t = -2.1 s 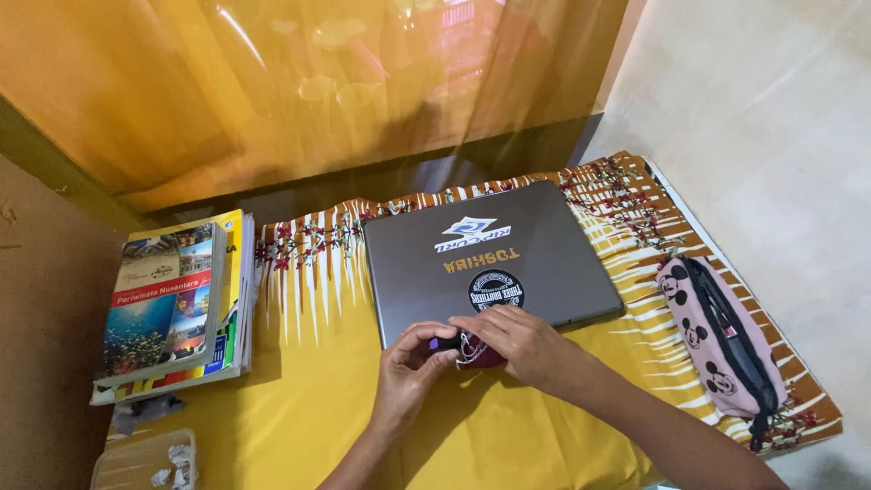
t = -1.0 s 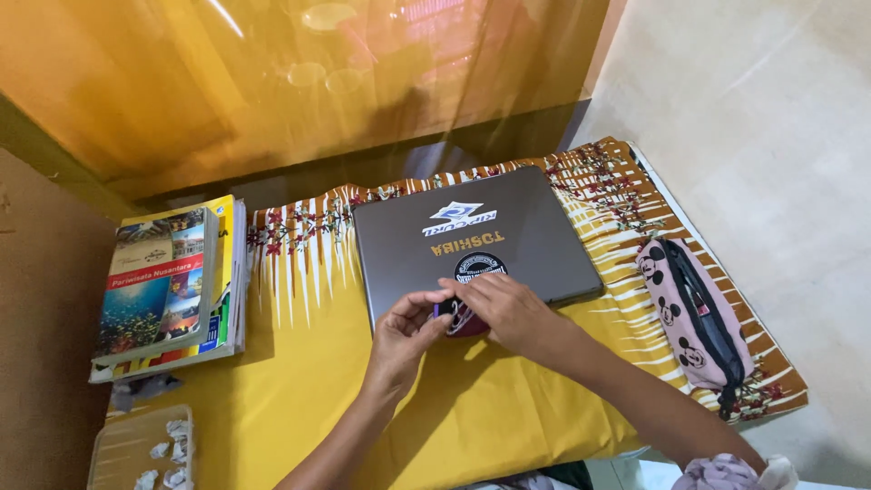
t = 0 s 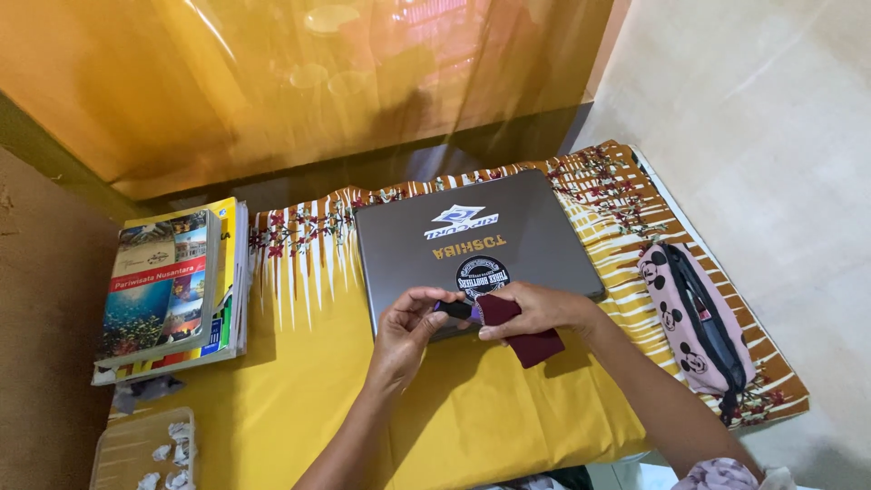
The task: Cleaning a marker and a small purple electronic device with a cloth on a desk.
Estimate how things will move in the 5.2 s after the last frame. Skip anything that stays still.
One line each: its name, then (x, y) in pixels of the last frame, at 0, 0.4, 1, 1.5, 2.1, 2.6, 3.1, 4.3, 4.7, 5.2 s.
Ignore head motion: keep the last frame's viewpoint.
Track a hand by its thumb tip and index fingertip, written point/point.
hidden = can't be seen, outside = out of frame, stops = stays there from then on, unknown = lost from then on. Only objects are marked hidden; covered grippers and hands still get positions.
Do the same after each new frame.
maroon cloth: (521, 331) (494, 316) (500, 325) (501, 319) (503, 313) (503, 327) (499, 331) (498, 306) (506, 307) (501, 316)
left hand: (446, 315)/(444, 298) (440, 304)/(443, 291) (451, 321)/(448, 303) (439, 311)/(434, 286) (431, 309)/(424, 286) (450, 322)/(449, 302) (458, 328)/(458, 308) (444, 313)/(442, 302) (446, 318)/(437, 293) (437, 308)/(434, 291)
right hand: (482, 339)/(493, 334) (467, 333)/(474, 305) (466, 336)/(487, 317) (474, 335)/(487, 312) (474, 326)/(487, 313) (470, 339)/(485, 326) (468, 350)/(456, 311) (470, 295)/(463, 280) (473, 287)/(466, 270) (480, 286)/(467, 252)

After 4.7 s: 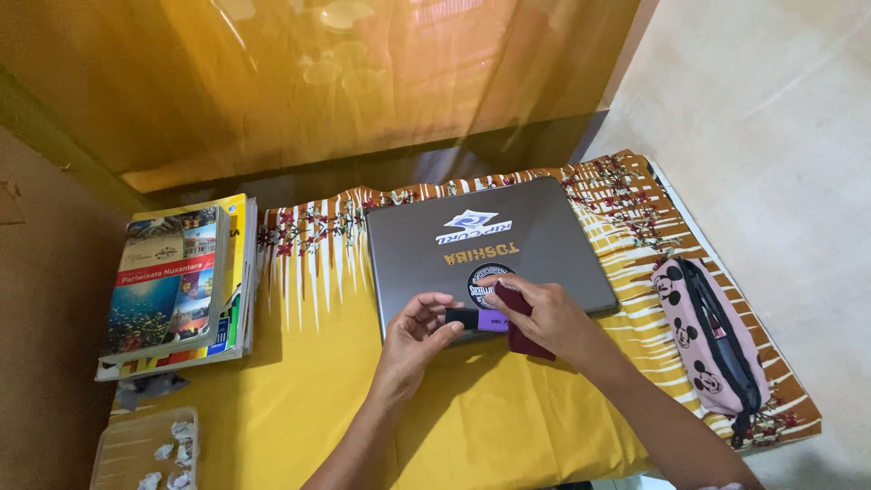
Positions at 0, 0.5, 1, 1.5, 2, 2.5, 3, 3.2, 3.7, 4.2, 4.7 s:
purple highlighter with black cap: (483, 320) (477, 318) (463, 314) (452, 309) (452, 305) (440, 300) (436, 296) (434, 294) (435, 290) (459, 294) (472, 330)
maroon cloth: (521, 321) (515, 330) (500, 333) (512, 344) (513, 348) (510, 351) (509, 354) (510, 351) (520, 310) (529, 279) (484, 306)
left hand: (458, 328)/(449, 302) (449, 318)/(446, 300) (446, 317)/(442, 296) (420, 304)/(415, 283) (442, 311)/(438, 285) (432, 306)/(436, 288) (445, 312)/(447, 288) (437, 306)/(440, 279) (428, 302)/(432, 279) (450, 314)/(452, 286) (469, 330)/(483, 325)
right hand: (488, 300)/(480, 281) (495, 299)/(482, 263) (476, 330)/(465, 292) (478, 330)/(471, 306) (479, 330)/(479, 314) (474, 336)/(481, 322) (473, 341)/(482, 323) (473, 340)/(472, 320) (530, 301)/(515, 232) (542, 278)/(539, 250) (491, 313)/(473, 293)

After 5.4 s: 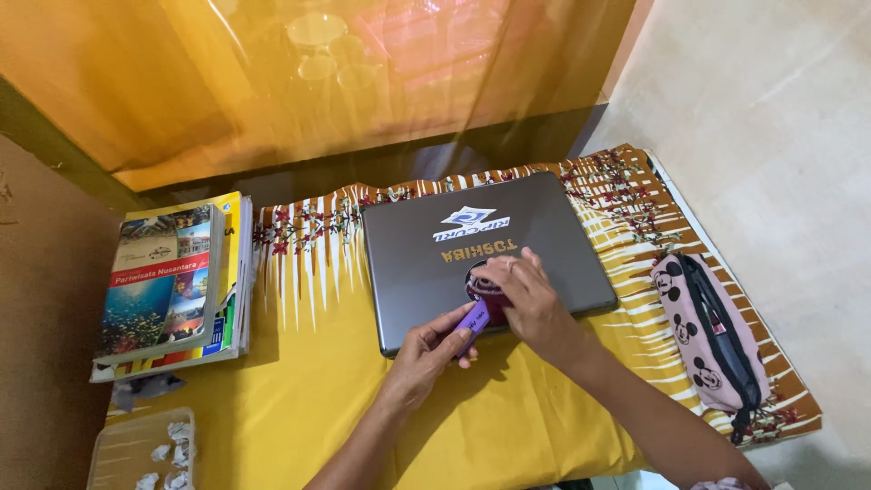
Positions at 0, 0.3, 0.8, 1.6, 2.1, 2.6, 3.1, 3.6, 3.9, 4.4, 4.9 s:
purple highlighter with black cap: (472, 321) (467, 324) (461, 324) (454, 320) (462, 309) (466, 315) stops
maroon cloth: (491, 298) (485, 304) (503, 291) (493, 305) (509, 290) (499, 301) stops
left hand: (467, 331)/(474, 307) (467, 333)/(473, 306) (444, 312)/(469, 303) (465, 334)/(463, 302) (452, 317)/(457, 297) (461, 326)/(465, 308) stops
right hand: (506, 297)/(480, 271) (496, 305)/(473, 278) (518, 289)/(495, 253) (500, 300)/(483, 268) (520, 283)/(503, 251) (506, 296)/(488, 263) (502, 302)/(482, 271) (500, 303)/(483, 271) (500, 298)/(485, 266) (499, 305)/(481, 273) (502, 297)/(485, 267)

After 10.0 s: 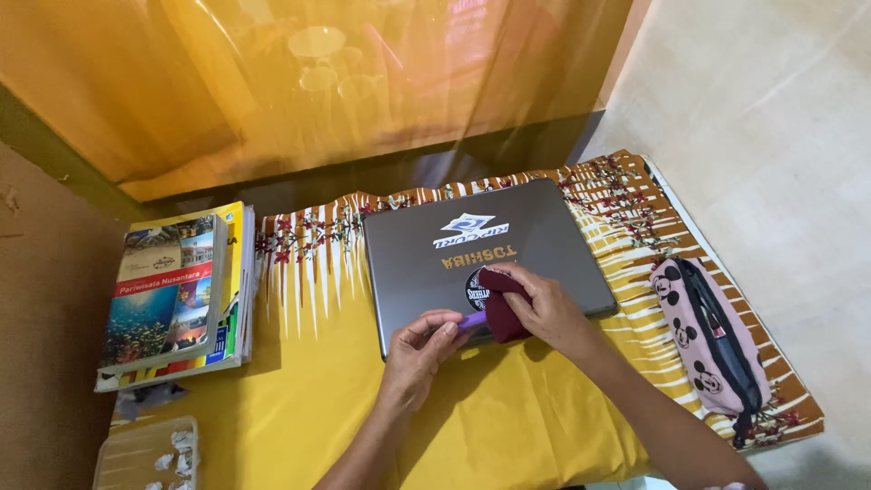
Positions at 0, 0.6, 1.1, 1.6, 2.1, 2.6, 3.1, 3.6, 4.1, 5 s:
maroon cloth: (504, 306) (499, 315) (502, 314) (509, 310) (507, 307) (492, 317) (502, 307) (507, 300) (495, 312) (491, 324)
left hand: (450, 327)/(458, 320) (448, 327)/(447, 308) (448, 325)/(446, 307) (460, 339)/(458, 320) (453, 326)/(456, 314) (461, 334)/(461, 320) (449, 327)/(450, 313) (440, 320)/(442, 306) (453, 331)/(454, 319) (460, 336)/(458, 318)
right hand: (507, 293)/(493, 268) (502, 303)/(485, 278) (504, 300)/(488, 274) (509, 291)/(496, 266) (508, 291)/(496, 266) (496, 304)/(483, 276) (505, 292)/(496, 263) (515, 283)/(506, 257) (501, 300)/(488, 272) (494, 309)/(482, 284)

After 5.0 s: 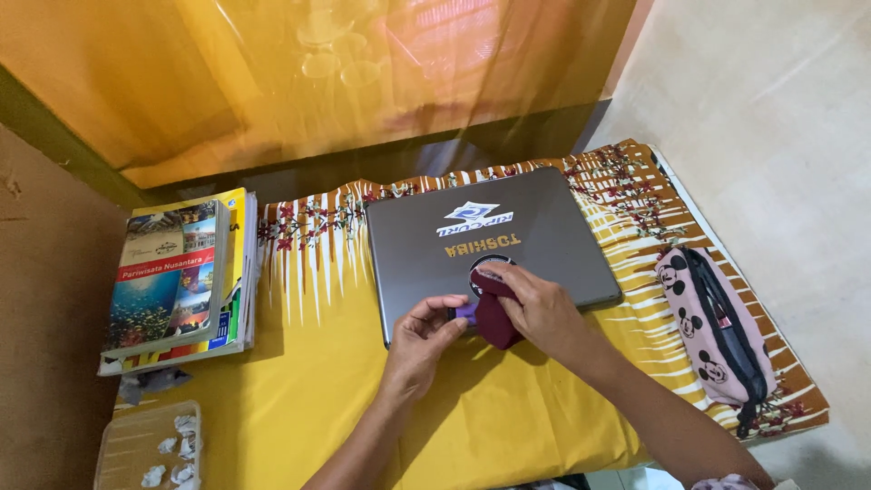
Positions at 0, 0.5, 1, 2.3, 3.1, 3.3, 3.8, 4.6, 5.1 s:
maroon cloth: (495, 310) (499, 307) (510, 292) (506, 298) (488, 306) stops
left hand: (463, 323)/(461, 304) (456, 319)/(453, 300) (442, 310)/(438, 291) (455, 315)/(455, 299) (449, 311)/(449, 292) stops
right hand: (498, 296)/(486, 270) (502, 292)/(490, 265) (515, 278)/(507, 246) (500, 280)/(508, 246) (481, 334)/(483, 285) stops

